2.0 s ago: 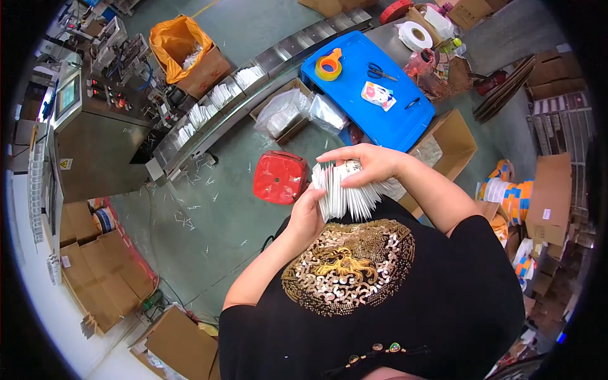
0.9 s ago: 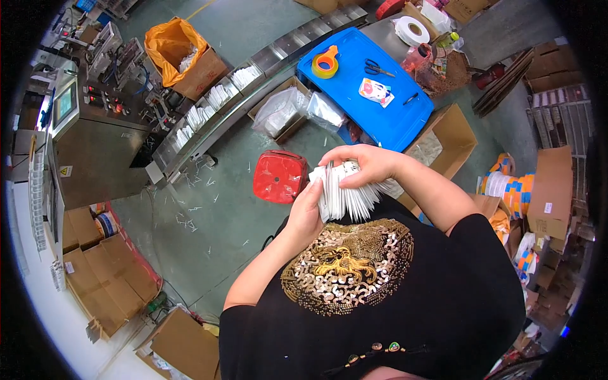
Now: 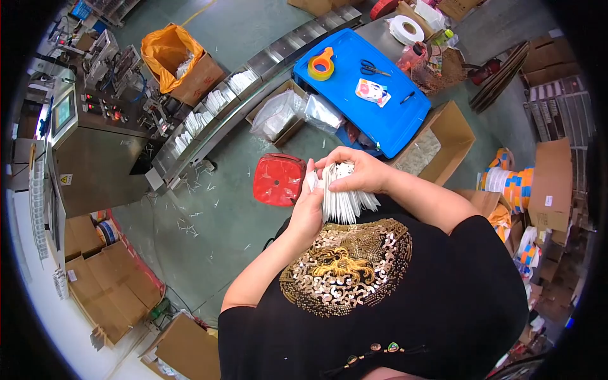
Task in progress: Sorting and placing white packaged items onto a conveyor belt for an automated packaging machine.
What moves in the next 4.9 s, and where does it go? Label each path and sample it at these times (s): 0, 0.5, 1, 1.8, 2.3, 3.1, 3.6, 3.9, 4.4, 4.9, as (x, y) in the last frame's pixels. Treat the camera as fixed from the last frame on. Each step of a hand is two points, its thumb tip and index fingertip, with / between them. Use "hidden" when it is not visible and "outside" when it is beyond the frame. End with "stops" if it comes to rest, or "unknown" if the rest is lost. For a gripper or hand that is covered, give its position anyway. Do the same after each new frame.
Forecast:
stack of white packets: (342, 194) (332, 189) (316, 151) (312, 68) (275, 60) (195, 94) (184, 136) (162, 170) (176, 164) (162, 158)
left hand: (321, 180)/(314, 161) (313, 178)/(297, 152) (301, 135)/(287, 123) (324, 72)/(295, 68) (280, 58)/(267, 61) (196, 86)/(208, 82) (185, 134)/(192, 136) (169, 170)/(164, 173) (185, 165)/(170, 172) (130, 154)/(116, 157)
right hand: (332, 188)/(326, 168) (322, 189)/(318, 165) (306, 141)/(304, 125) (313, 71)/(315, 63) (271, 65)/(280, 40) (197, 104)/(196, 78) (189, 129)/(188, 106) (228, 130)/(230, 114) (247, 134)/(249, 118) (236, 114)/(235, 99)

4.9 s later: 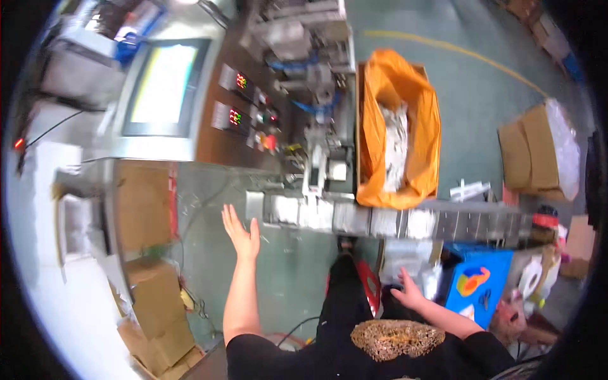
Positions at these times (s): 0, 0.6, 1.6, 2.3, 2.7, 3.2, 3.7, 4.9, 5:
left hand: (255, 221)/(231, 206) (172, 127)/(149, 90) (157, 121)/(137, 97) (157, 121)/(134, 97) unknown
right hand: (393, 292)/(405, 267) (253, 79)/(233, 57) (208, 67)/(188, 62) (204, 70)/(191, 68) (201, 79)/(188, 79) (207, 73)/(193, 68) (204, 82)/(189, 76) (197, 82)/(181, 73) (200, 80)/(185, 70)

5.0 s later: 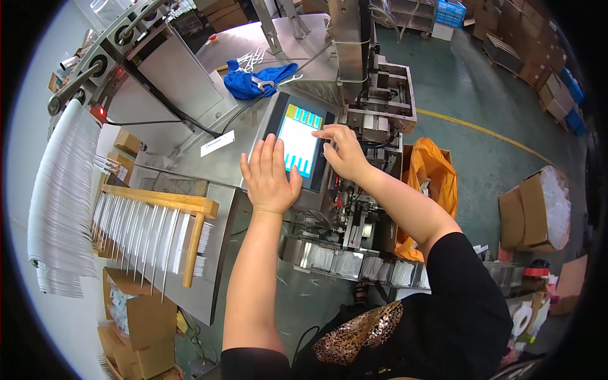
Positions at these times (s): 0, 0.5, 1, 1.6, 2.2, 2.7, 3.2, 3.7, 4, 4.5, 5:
right hand: (329, 147)/(320, 135) (341, 152)/(334, 137) (372, 219)/(375, 203) (403, 272)/(403, 261) (390, 278)/(389, 266) (394, 270)/(394, 263) (368, 191)/(367, 189) (392, 284)/(395, 283) (412, 286)/(413, 284) (403, 291)/(404, 288) (411, 286)/(412, 283)

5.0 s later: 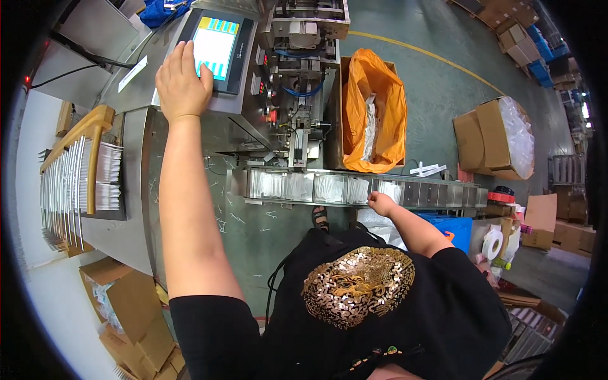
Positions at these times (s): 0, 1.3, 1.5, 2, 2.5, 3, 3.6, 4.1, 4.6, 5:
single flat white packet: (133, 73) (133, 73) (133, 73) (133, 73) (131, 76) (126, 59) (261, 15) (379, 132) hidden hidden
right hand: (370, 203)/(370, 200) (362, 206)/(364, 203) (363, 205)/(364, 203) (344, 121)/(342, 122) (146, 74)/(147, 65) (144, 64)/(150, 54) (257, 32)/(255, 34) (376, 140)/(387, 134) (359, 160)/(360, 158) (358, 183)/(358, 182)

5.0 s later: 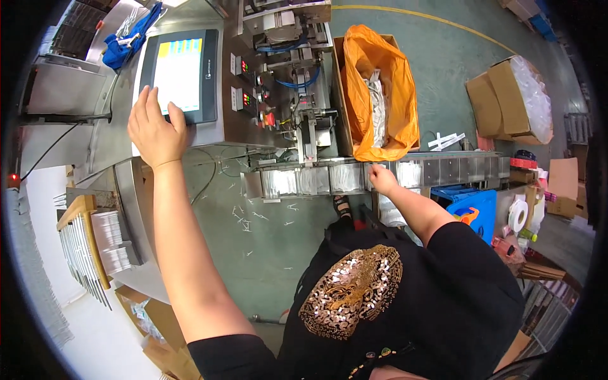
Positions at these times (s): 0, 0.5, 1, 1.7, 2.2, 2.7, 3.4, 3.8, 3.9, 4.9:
right hand: (372, 173)/(372, 171) (366, 180)/(367, 179) (333, 152)/(333, 146) (221, 71)/(205, 56) stops

